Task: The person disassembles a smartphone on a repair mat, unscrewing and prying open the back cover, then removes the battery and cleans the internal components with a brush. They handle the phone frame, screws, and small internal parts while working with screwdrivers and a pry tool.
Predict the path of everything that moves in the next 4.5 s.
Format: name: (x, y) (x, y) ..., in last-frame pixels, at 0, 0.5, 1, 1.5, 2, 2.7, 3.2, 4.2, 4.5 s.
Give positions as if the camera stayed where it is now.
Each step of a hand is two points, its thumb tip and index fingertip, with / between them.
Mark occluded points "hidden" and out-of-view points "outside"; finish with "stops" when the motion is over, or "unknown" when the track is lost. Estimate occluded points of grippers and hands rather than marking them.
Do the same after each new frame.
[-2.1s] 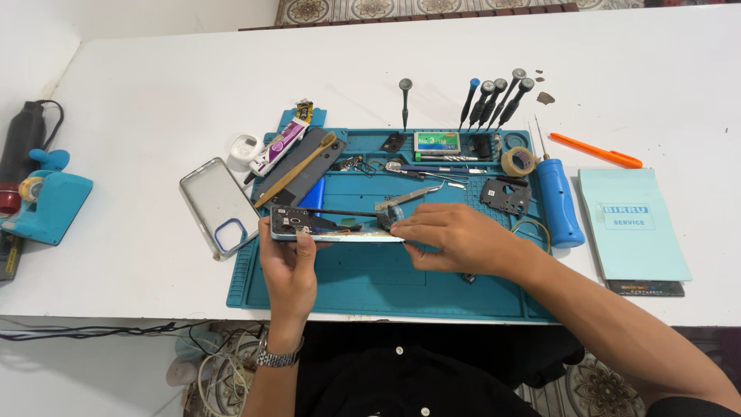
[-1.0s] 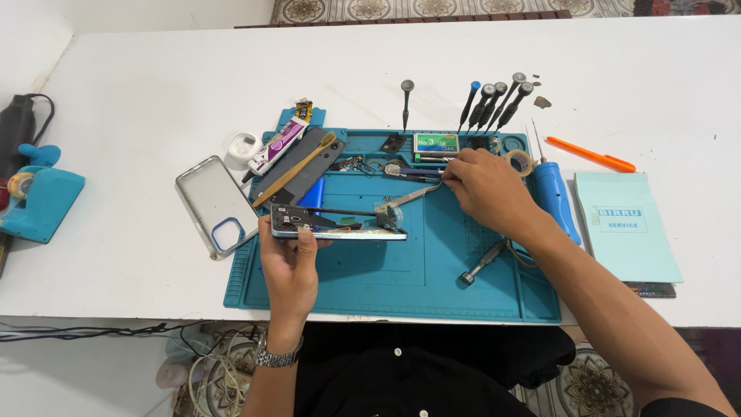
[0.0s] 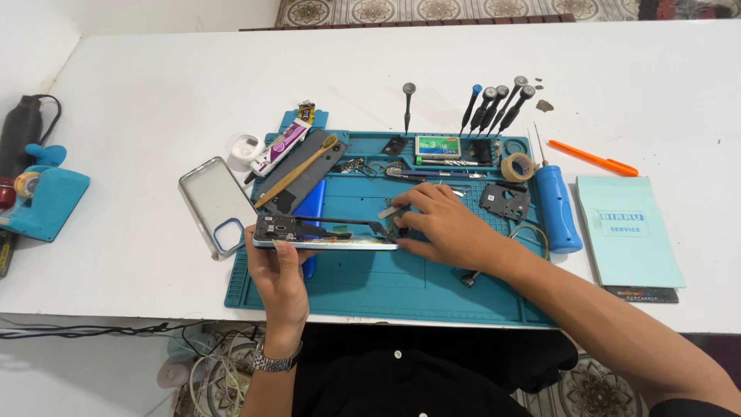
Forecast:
smartphone body with exposed battery: (326, 241) (331, 237) (337, 234) (333, 247) (356, 260) (357, 260) (356, 259) (349, 251) (348, 248)
light blue phone frame: (326, 232) (331, 229) (336, 224) (333, 237) (353, 250) (354, 248) (351, 247) (349, 237) (346, 234)
clear plastic pry sheet: (393, 228) (392, 235) (391, 244) (390, 255) (383, 296) (382, 300) (380, 291) (381, 269) (383, 262)
left hand: (282, 241)/(284, 228) (289, 239)/(291, 224) (296, 239)/(299, 225) (324, 261)/(317, 242) (356, 286)/(337, 269) (359, 288)/(343, 267) (358, 288)/(341, 266) (349, 275)/(333, 252) (347, 269)/(330, 248)
right hand: (401, 247)/(400, 229) (405, 244)/(397, 224) (408, 215)/(409, 207) (397, 260)/(398, 253) (389, 291)/(400, 286) (382, 292)/(374, 283) (385, 283)/(375, 273) (392, 266)/(376, 248) (395, 262)/(378, 243)

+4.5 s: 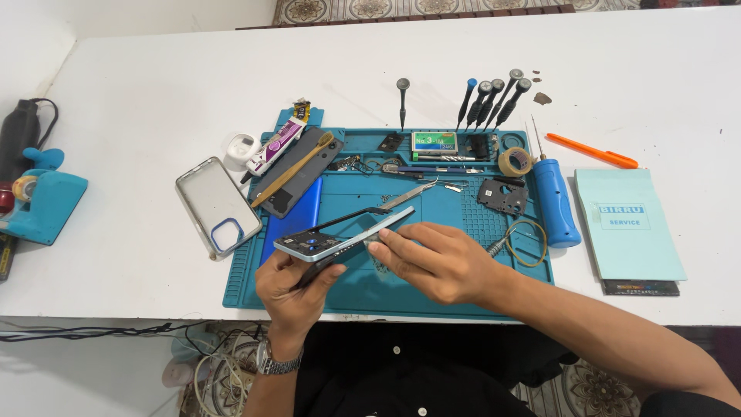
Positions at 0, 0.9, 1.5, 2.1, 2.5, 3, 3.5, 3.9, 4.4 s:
smartphone body with exposed battery: (346, 246) (349, 241) (360, 248) (373, 270) (379, 279) stops
light blue phone frame: (344, 232) (349, 223) (344, 219) (353, 231) (359, 234) stops
clear plastic pry sheet: (381, 259) (401, 225) hidden hidden hidden hidden (401, 288) (415, 271) (417, 272)
left hand: (346, 267)/(329, 246) (343, 263)/(324, 240) (352, 271)/(338, 250) (367, 289)/(360, 271) (377, 303)/(368, 282) (377, 301)/(368, 281) (379, 308)/(375, 286) (379, 304)/(371, 281) (378, 301)/(370, 278)
right hand: (393, 259)/(375, 241) (405, 231)/(400, 218) (425, 211)/(414, 197) (424, 224)/(416, 210) (413, 212)/(406, 202) (403, 297)/(395, 292) (398, 303)/(422, 298) (417, 284)/(446, 284) (404, 295)/(423, 275)

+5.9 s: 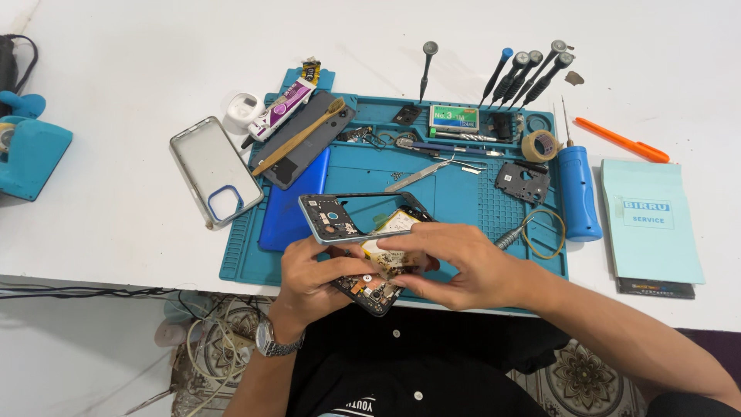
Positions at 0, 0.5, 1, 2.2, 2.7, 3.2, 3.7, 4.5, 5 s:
smartphone body with exposed battery: (386, 261) (389, 259) (389, 255) (391, 253) (385, 251) (377, 248) (378, 249) stops
curved metal tweezers: (417, 176) (417, 176) (417, 176) (443, 166) (448, 245) (445, 241) (444, 248) (438, 309) (445, 254)
left hand: (383, 286)/(375, 264) (382, 283)/(377, 262) (381, 280)/(374, 259) (381, 277)/(376, 257) (379, 274)/(372, 255) (369, 265)/(363, 247) stops
right hand: (401, 286)/(377, 244) (404, 297)/(387, 290) (439, 197)/(420, 183) (437, 173)/(436, 165) (436, 256)/(434, 241) (432, 258)/(428, 246) (428, 265)/(425, 253) (410, 324)/(422, 296) (421, 273)/(413, 259)

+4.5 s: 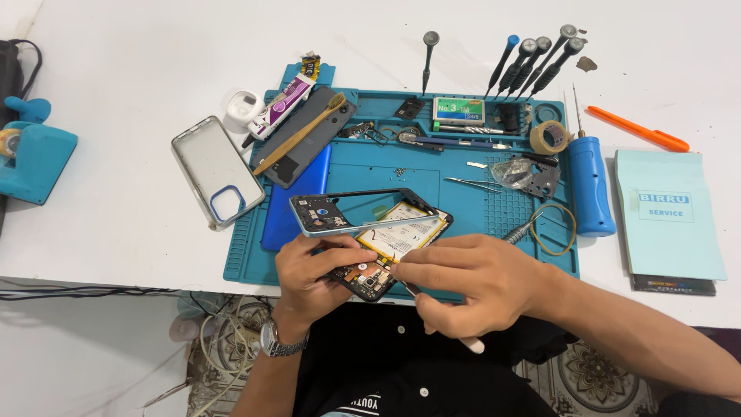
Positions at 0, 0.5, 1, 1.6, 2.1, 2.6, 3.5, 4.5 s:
smartphone body with exposed battery: (390, 249) (388, 249) (389, 250) (389, 250) (389, 249) (374, 238) stops
light blue phone frame: (362, 212) (360, 212) (362, 213) (362, 213) (362, 212) (354, 199) stops
curved metal tweezers: (440, 313) (447, 257) (446, 275) (446, 286) (447, 277) (405, 251) (415, 238) (414, 239)
left hand: (377, 267)/(371, 248) (374, 264)/(367, 248) (379, 270)/(369, 250) (378, 271)/(370, 251) (377, 269)/(369, 249) (358, 246)/(354, 236) stops
right hand: (415, 324)/(427, 296) (425, 272)/(417, 258) (420, 291)/(418, 268) (416, 292)/(417, 276) (422, 289)/(418, 275) (419, 264)/(403, 248) (432, 244)/(412, 232) (431, 247)/(412, 235)

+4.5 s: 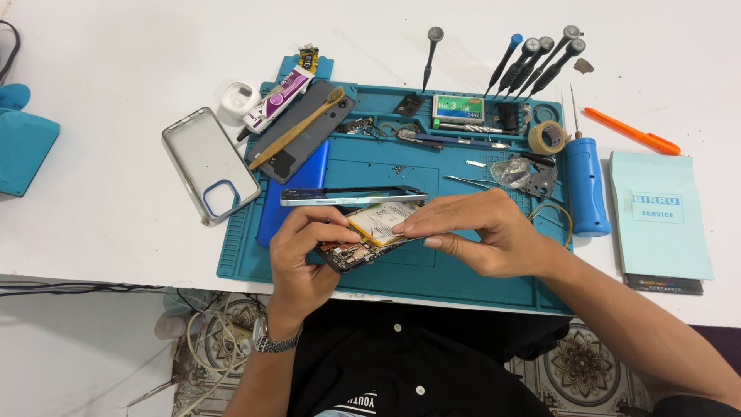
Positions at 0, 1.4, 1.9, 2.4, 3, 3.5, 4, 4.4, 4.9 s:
smartphone body with exposed battery: (372, 234) (371, 233) (374, 229) (376, 229) (368, 214) (388, 249) (391, 243) stops
light blue phone frame: (352, 196) (353, 196) (349, 197) (349, 196) (333, 177) (334, 175) (334, 175) (332, 176) (293, 181)
curved metal tweezers: (412, 237) (404, 243) (392, 246) (388, 240) (401, 227) (404, 197) (389, 229) (390, 230) (384, 241)
left hand: (357, 243)/(354, 233) (353, 241)/(352, 232) (351, 243)/(345, 231) (350, 244)/(347, 232) (346, 225)/(331, 212) (374, 264)/(375, 255) (347, 248)/(319, 190) (328, 212)/(272, 141) (315, 212)/(234, 186)
right hand: (429, 245)/(410, 233) (429, 248)/(409, 240) (430, 253)/(400, 247) (432, 254)/(400, 242) (425, 234)/(413, 227) (424, 232)/(400, 210) (409, 251)/(378, 235) (406, 251)/(377, 236) (406, 258)/(394, 248)

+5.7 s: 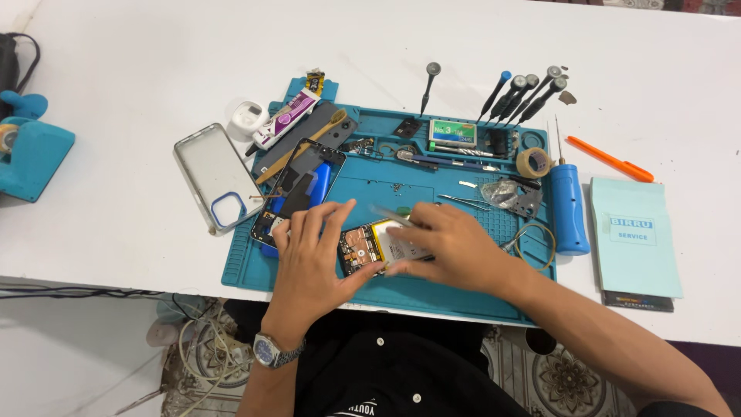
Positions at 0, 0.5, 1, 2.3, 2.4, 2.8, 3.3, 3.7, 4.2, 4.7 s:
smartphone body with exposed battery: (391, 246) (396, 244) (396, 244) (405, 235) (406, 237) (404, 240) stops
curved metal tweezers: (396, 217) (451, 184) (446, 180) (483, 119) (485, 114) (457, 146) (459, 147) (453, 150) (481, 165) (481, 165)
wooden toothbrush: (301, 148) (301, 148) (301, 148) (301, 148) (301, 148) (301, 148) (301, 148) (301, 148) (298, 153) (451, 161)
left hand: (383, 269)/(349, 203) (435, 364)/(447, 325) (447, 375)/(447, 357) (426, 267)/(395, 218) (423, 267)/(397, 221) (418, 271)/(408, 228) (454, 375)/(449, 362) (459, 344)/(507, 320) (455, 335)/(505, 288) (461, 336)/(513, 292)
right hand: (397, 274)/(392, 231) (438, 183)/(434, 168) (426, 187)/(425, 176) (475, 109)/(467, 128) (480, 110)/(474, 122) (439, 151)/(447, 146) (448, 156)/(454, 147) (439, 157)/(448, 136) (349, 134)/(333, 111) (474, 121)/(479, 117)

